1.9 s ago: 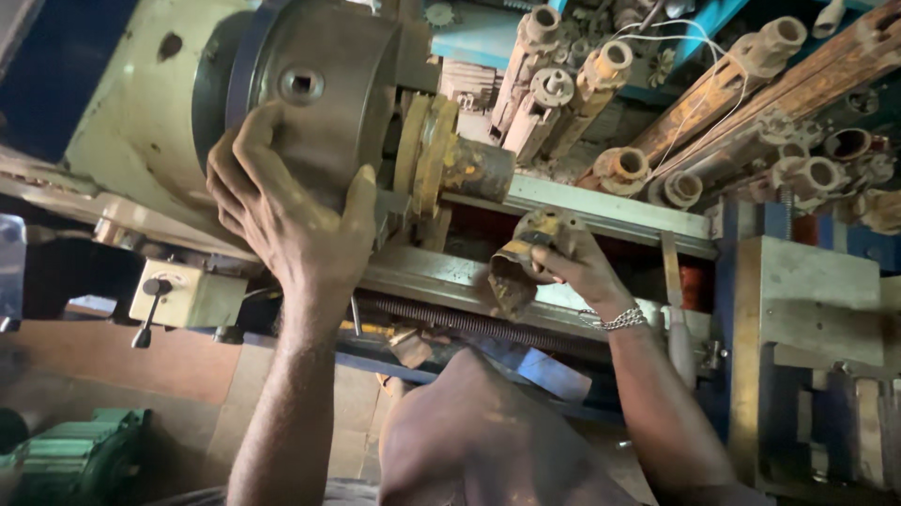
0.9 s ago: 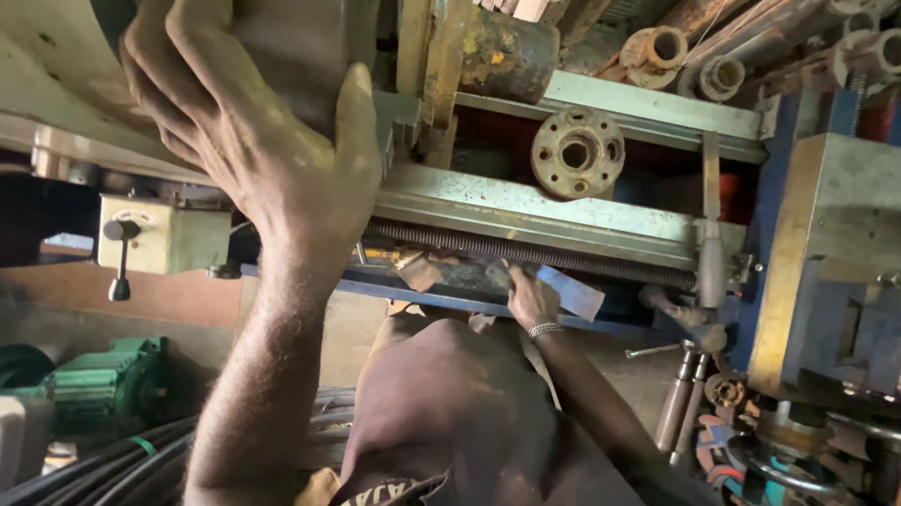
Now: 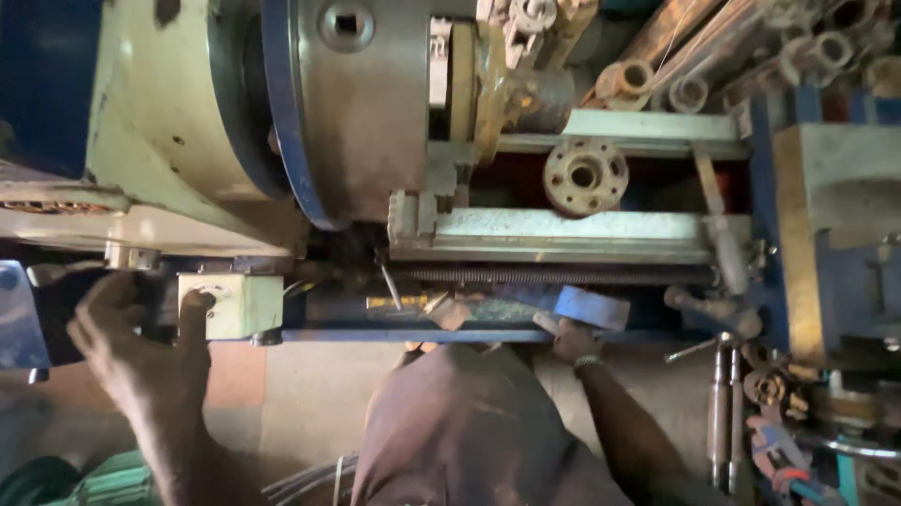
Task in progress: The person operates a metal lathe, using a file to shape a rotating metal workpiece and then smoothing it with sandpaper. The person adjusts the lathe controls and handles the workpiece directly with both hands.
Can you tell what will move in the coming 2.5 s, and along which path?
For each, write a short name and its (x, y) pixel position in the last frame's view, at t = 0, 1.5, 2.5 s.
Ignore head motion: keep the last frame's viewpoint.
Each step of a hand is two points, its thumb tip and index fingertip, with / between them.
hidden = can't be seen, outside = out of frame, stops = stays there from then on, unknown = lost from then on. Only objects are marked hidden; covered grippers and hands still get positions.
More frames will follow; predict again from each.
flat metal file with grey handle: (718, 219) (734, 193) (730, 178)
small black lathe switch lever: (201, 304) (219, 293) (228, 323)
left hand: (197, 289)/(130, 274) (269, 313)/(197, 287) (279, 303)/(209, 301)
right hand: (554, 329)/(559, 318) (722, 231)/(752, 211) (735, 204)/(752, 183)

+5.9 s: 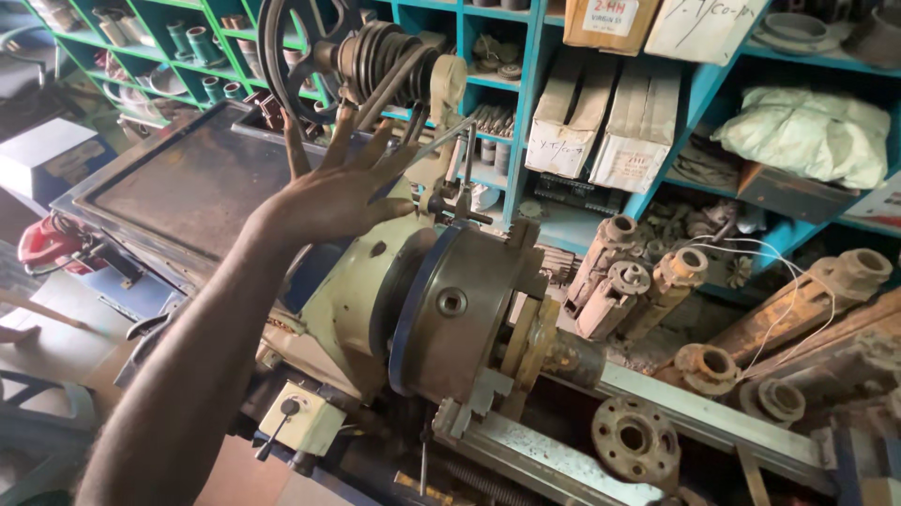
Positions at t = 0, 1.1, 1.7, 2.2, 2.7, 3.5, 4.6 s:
flat metal file with grey handle: (753, 479) (753, 479) (753, 479) (753, 479) outside outside (556, 379)
long steel lathe lever with knob: (427, 149) (404, 198) (383, 227) stops
left hand: (410, 211)/(412, 143) (386, 297)/(388, 231) (338, 476)/(286, 441) (303, 444)/(270, 444) outside outside (565, 493)/(554, 484)
right hand: (651, 482)/(663, 474) (662, 494)/(667, 486) (659, 499)/(673, 493) outside outside (650, 475)/(655, 459) (598, 282)/(601, 254)

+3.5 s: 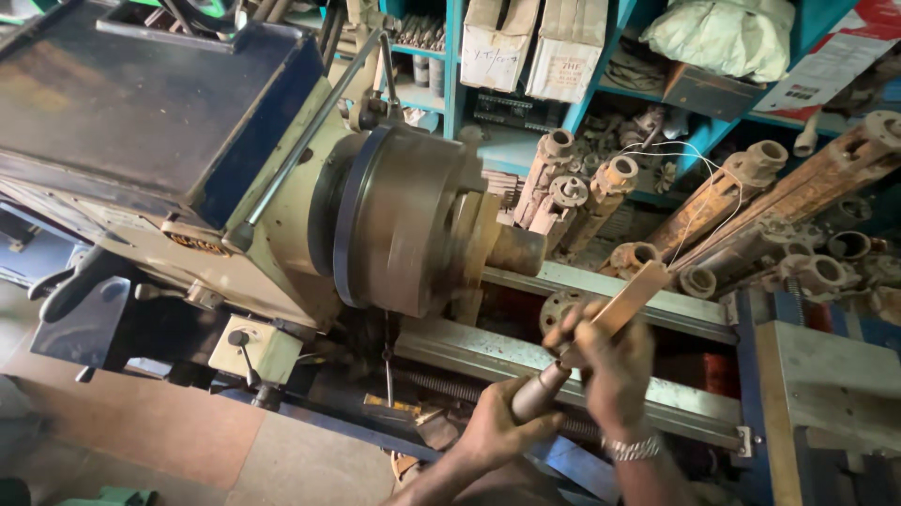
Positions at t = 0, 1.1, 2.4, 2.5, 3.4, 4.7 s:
flat metal file with grey handle: (591, 335) (501, 245) (469, 262) (469, 263) (487, 264) (510, 257)
left hand: (559, 421)/(548, 406) (519, 367)/(509, 363) (490, 381)/(484, 374) (491, 381)/(481, 374) (493, 388)/(481, 383) (497, 387)/(487, 379)
right hand: (588, 323)/(591, 311) (534, 172)/(536, 144) (517, 189)/(526, 160) (519, 189)/(527, 160) (519, 187)/(527, 170) (521, 195)/(526, 163)

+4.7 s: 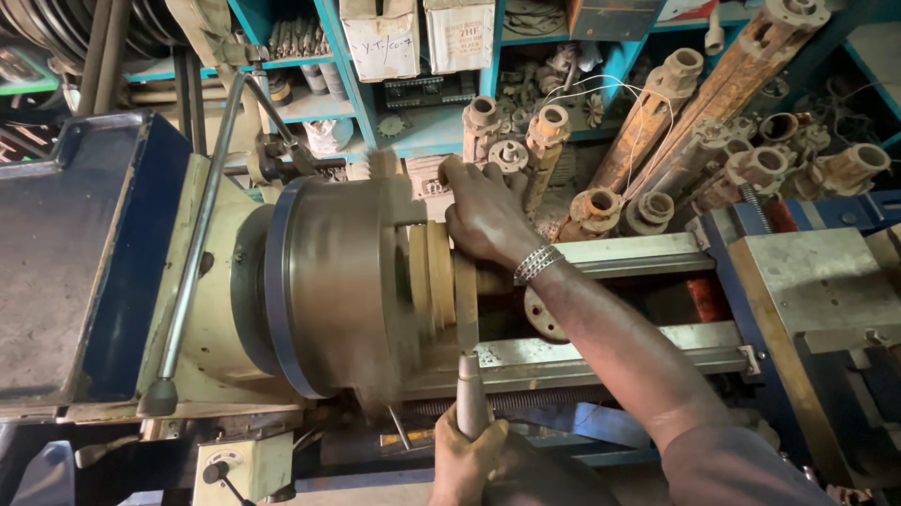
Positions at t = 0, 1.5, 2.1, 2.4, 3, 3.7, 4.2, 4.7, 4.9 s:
flat metal file with grey handle: (467, 329) (483, 312) (494, 309) (494, 303) (495, 286) (488, 325) (490, 321) (480, 313) (476, 327)
left hand: (502, 422)/(490, 416) (520, 411)/(506, 424) (523, 397)/(514, 388) (526, 380)/(514, 372) (530, 372)/(521, 373) (518, 406)/(494, 395) (510, 405)/(488, 389) (512, 407)/(500, 387) (516, 411)/(502, 390)
right hand: (457, 212)/(450, 174) (486, 198)/(473, 173) (489, 168)/(487, 153) (484, 161)/(479, 148) (473, 154)/(463, 137) (467, 188)/(465, 172) (459, 185)/(449, 164) (451, 168)/(437, 132) (438, 172)/(421, 133)

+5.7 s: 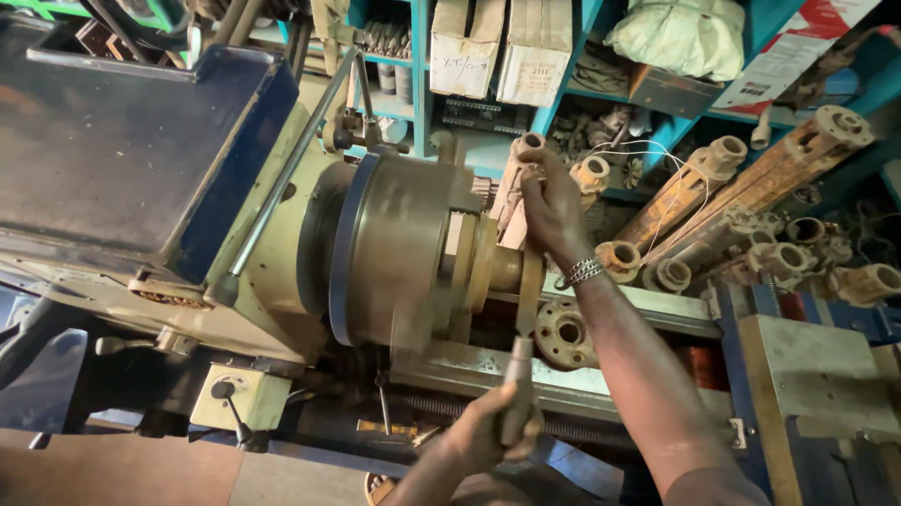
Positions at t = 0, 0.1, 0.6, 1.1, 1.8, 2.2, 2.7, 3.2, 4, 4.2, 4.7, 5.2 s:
flat metal file with grey handle: (527, 320) (527, 321) (525, 322) (528, 338) (503, 331) (496, 312) (500, 332) (487, 326) (487, 354) (492, 374) (489, 340) (486, 360)
left hand: (506, 388)/(528, 404) (503, 379)/(512, 388) (503, 377)/(515, 408) (509, 378)/(519, 412) (479, 370)/(477, 387) (469, 361)/(474, 381) (473, 378)/(486, 411) (490, 413)/(481, 416) (499, 455)/(499, 458) (499, 466)/(501, 471) (497, 436)/(492, 401) (500, 448)/(498, 437)
right hand: (524, 174)/(520, 155) (531, 176)/(532, 158) (538, 179)/(538, 163) (539, 181)/(536, 166) (531, 186)/(514, 148) (526, 191)/(515, 142) (511, 192)/(511, 194) (498, 195)/(510, 152) (490, 362)/(477, 384) (498, 377)/(485, 395) (488, 346)/(476, 355) (482, 361)/(474, 381)

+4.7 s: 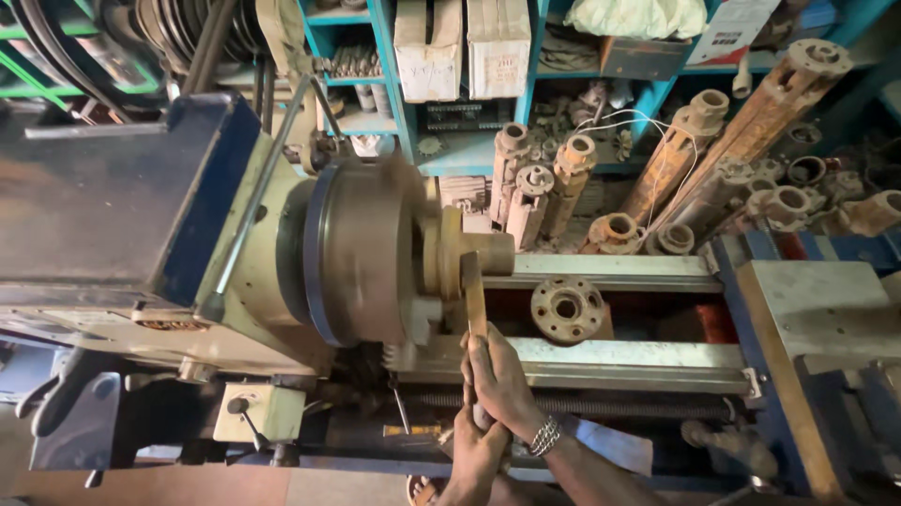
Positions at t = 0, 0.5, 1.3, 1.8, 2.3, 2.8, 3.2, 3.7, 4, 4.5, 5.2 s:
flat metal file with grey handle: (477, 327) (483, 349) (491, 341) (485, 337) (474, 326) (473, 328) (474, 328) (471, 328) (469, 326) (471, 324) (498, 320)
left hand: (502, 419)/(495, 387) (512, 432)/(511, 422) (513, 434)/(509, 411) (516, 421)/(501, 387) (511, 414)/(490, 376) (508, 411)/(488, 371) (506, 408)/(485, 366) (506, 413)/(489, 376) (506, 414)/(486, 375) (501, 415)/(481, 370) (514, 408)/(506, 385)
right hand: (470, 332)/(463, 343) (475, 349)/(472, 370) (481, 350)/(477, 364) (479, 343)/(473, 355) (466, 335)/(463, 348) (465, 333)/(462, 346) (464, 336)/(461, 345) (461, 336)/(462, 345) (461, 336)/(461, 345) (463, 334)/(460, 346) (486, 327)/(480, 338)

